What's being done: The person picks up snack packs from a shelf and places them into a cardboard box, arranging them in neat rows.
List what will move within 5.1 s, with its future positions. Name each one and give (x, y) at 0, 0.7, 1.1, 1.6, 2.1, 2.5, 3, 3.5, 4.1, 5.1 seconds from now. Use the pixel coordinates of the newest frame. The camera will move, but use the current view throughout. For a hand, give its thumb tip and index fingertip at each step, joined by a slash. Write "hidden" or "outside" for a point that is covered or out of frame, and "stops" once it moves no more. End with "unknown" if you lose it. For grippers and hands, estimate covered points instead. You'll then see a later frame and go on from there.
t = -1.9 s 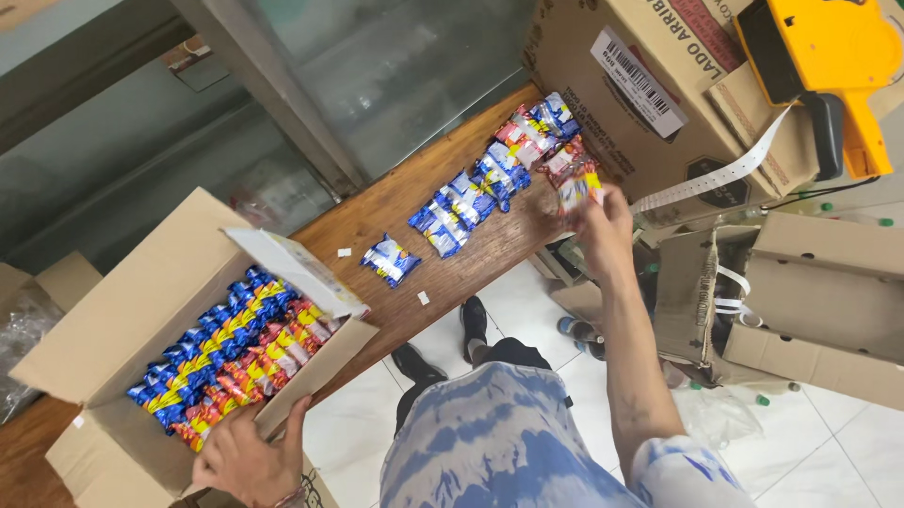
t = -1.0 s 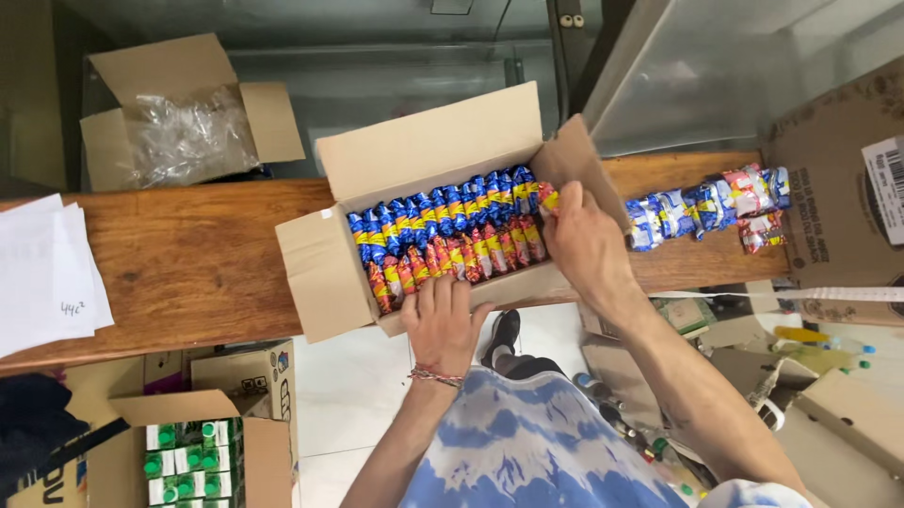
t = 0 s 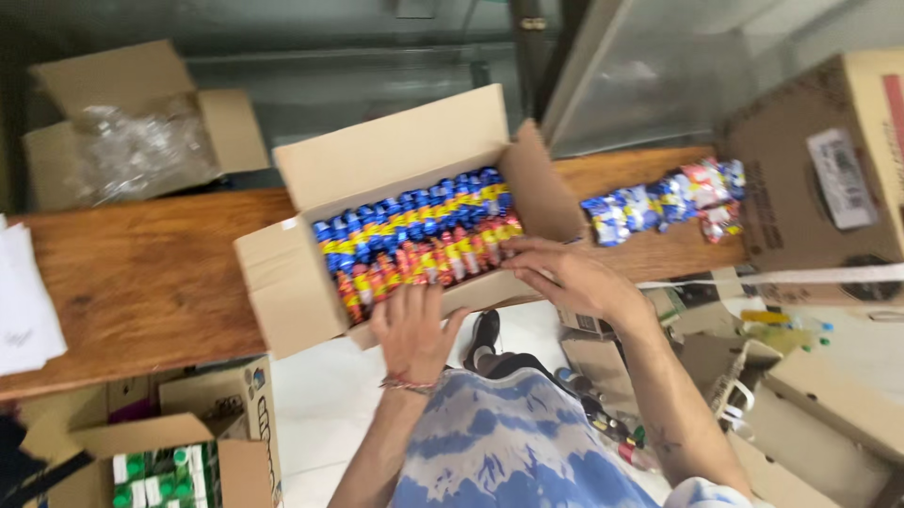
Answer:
blue snack pack: hidden (549, 231) (600, 266) (398, 230) (371, 218) stops
blue snack pack: (606, 220) (606, 220) (606, 220) (606, 220) (606, 220) (606, 220) (620, 235) (457, 217) (410, 215) (410, 215)
left hand: (469, 313)/(438, 292) (478, 297)/(445, 293) (491, 295)/(459, 294) (509, 305)/(497, 285) (465, 294)/(456, 268) (486, 291)/(461, 273) (484, 284)/(457, 275) (487, 294)/(460, 284) (486, 300)/(463, 280) (485, 296)/(455, 281)
right hand: (517, 273)/(505, 269) (542, 248)/(540, 212) (616, 246)/(596, 212) (405, 232)/(412, 209) (541, 311)/(527, 299) (593, 250)/(615, 219) (624, 244)/(623, 232) (475, 224)/(480, 210) (461, 254)/(461, 238) (629, 225)/(634, 212)

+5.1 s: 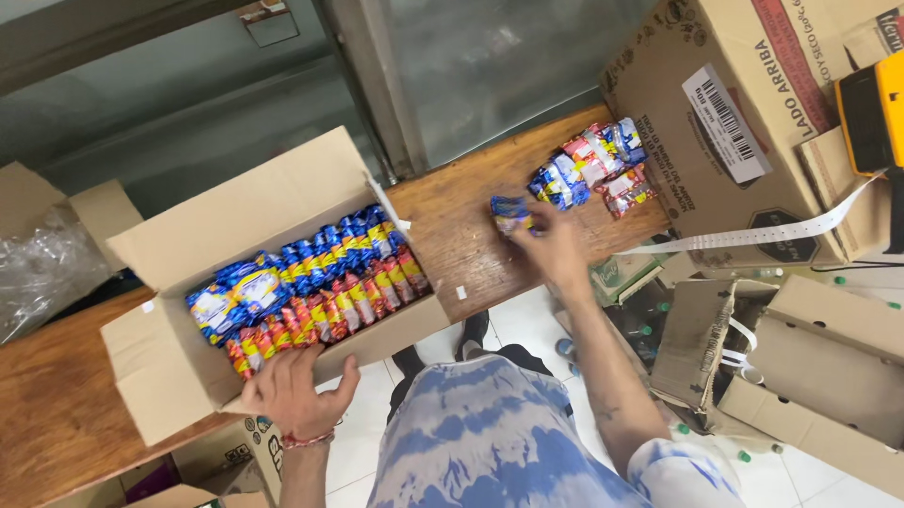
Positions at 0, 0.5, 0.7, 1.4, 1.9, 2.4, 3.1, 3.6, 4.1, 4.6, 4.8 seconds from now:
blue snack pack: (513, 216) (323, 319) (304, 263) stops
blue snack pack: (565, 179) (565, 179) (565, 179) (565, 179) (559, 179) (567, 176) (360, 234) (366, 229) stops
blue snack pack: (547, 189) (547, 189) (547, 189) (547, 189) (547, 189) (547, 189) (547, 189) (547, 189) (545, 198) (529, 213) (426, 285)
right hand: (509, 227)/(517, 208) (342, 324)/(338, 288) (315, 263)/(327, 245) (456, 325)/(445, 315) (538, 202)/(565, 175) (574, 187)/(573, 176) (352, 252)/(363, 226) (368, 335)/(366, 335) (539, 219)/(550, 185) (542, 217)/(548, 194) (436, 294)/(440, 246)

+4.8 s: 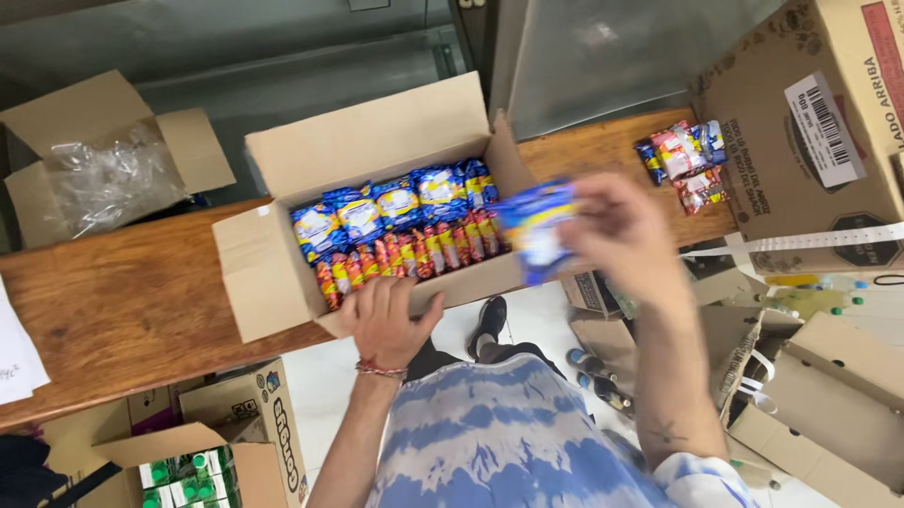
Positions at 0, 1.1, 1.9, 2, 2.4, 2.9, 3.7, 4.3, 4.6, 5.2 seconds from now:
blue snack pack: (541, 229) (478, 170) (551, 164) stops
red snack pack: (678, 150) (678, 150) (678, 150) (673, 146) (712, 149) (464, 241) (421, 246) (413, 248) stops
red snack pack: (701, 190) (701, 190) (701, 190) (701, 190) (701, 190) (701, 190) (701, 190) (701, 190) (701, 197) (670, 269)
left hand: (441, 292)/(413, 284) (444, 305)/(413, 275) (522, 261)/(495, 259) (546, 255)/(519, 253) (565, 262)/(537, 244) (466, 304)/(471, 297) (440, 302)/(421, 284) (434, 291)/(413, 277) (438, 294)/(418, 277) (444, 292)/(420, 280)
right hand: (558, 234)/(571, 189) (441, 233)/(441, 194) (667, 173)/(703, 136) (656, 172)/(685, 126) (736, 158)/(720, 150) (486, 245)/(482, 226) (442, 265)/(435, 236) (695, 186)/(721, 168) (675, 210)/(706, 194) (690, 268)/(693, 245)

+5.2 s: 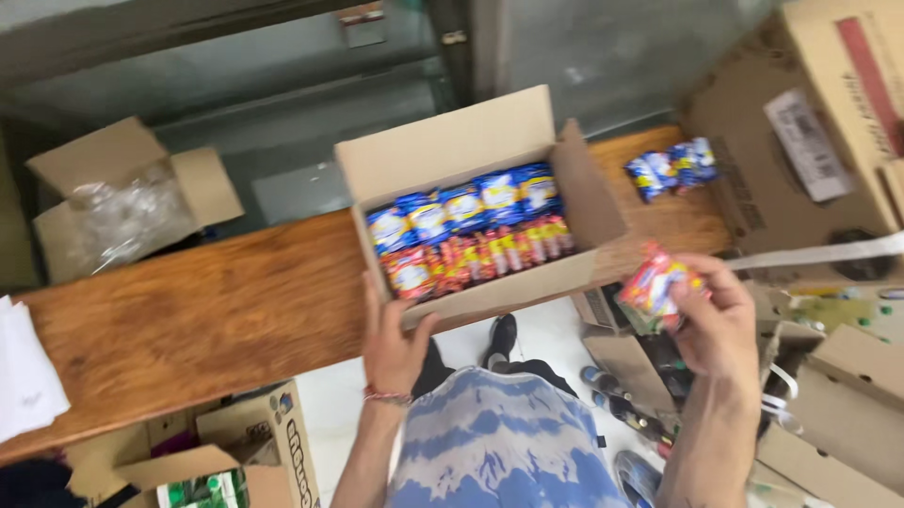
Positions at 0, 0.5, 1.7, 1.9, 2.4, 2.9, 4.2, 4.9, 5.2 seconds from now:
red snack pack: (657, 289) (445, 258) stops
red snack pack: hidden hidden (690, 153) (690, 153) (690, 153) (678, 158) (493, 248) (477, 255) (477, 255)
blue snack pack: (694, 161) (694, 161) (698, 154) (694, 174) (687, 201) (685, 218) (685, 218) (685, 218) (688, 210)
right hand: (676, 288)/(679, 264) (445, 264)/(463, 250) (679, 181)/(695, 143) (679, 187)/(703, 159) (702, 208)/(717, 165) (667, 185)/(691, 161) (493, 255)/(511, 234) (657, 232)/(678, 220) (660, 221)/(700, 211)

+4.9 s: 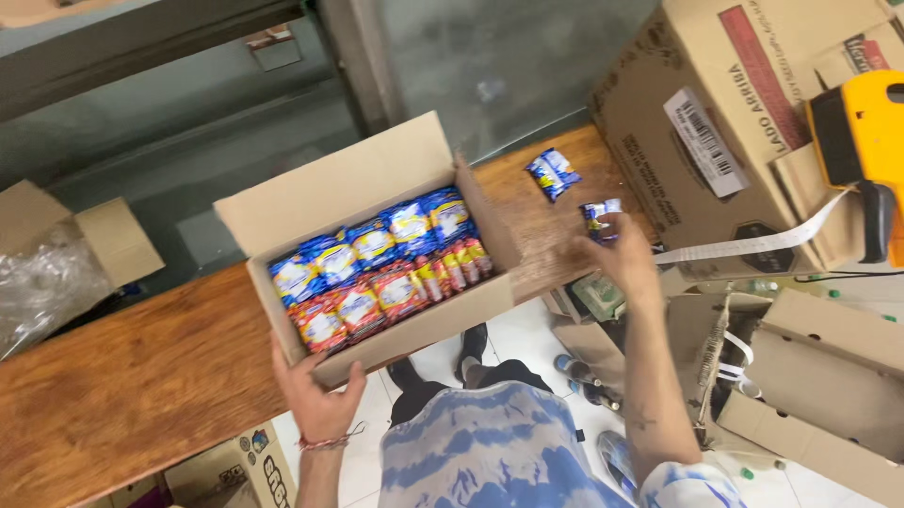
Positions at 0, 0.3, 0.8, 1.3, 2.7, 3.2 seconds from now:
blue snack pack: (602, 220) (605, 213) (539, 299) (438, 270) stops
blue snack pack: (552, 174) (552, 174) (552, 174) (552, 174) (567, 195) (453, 252)
right hand: (575, 240)/(596, 224) (580, 227)/(618, 211) (551, 308)/(536, 283) (445, 264)/(454, 245) (573, 209)/(584, 184) (450, 259)/(469, 242)

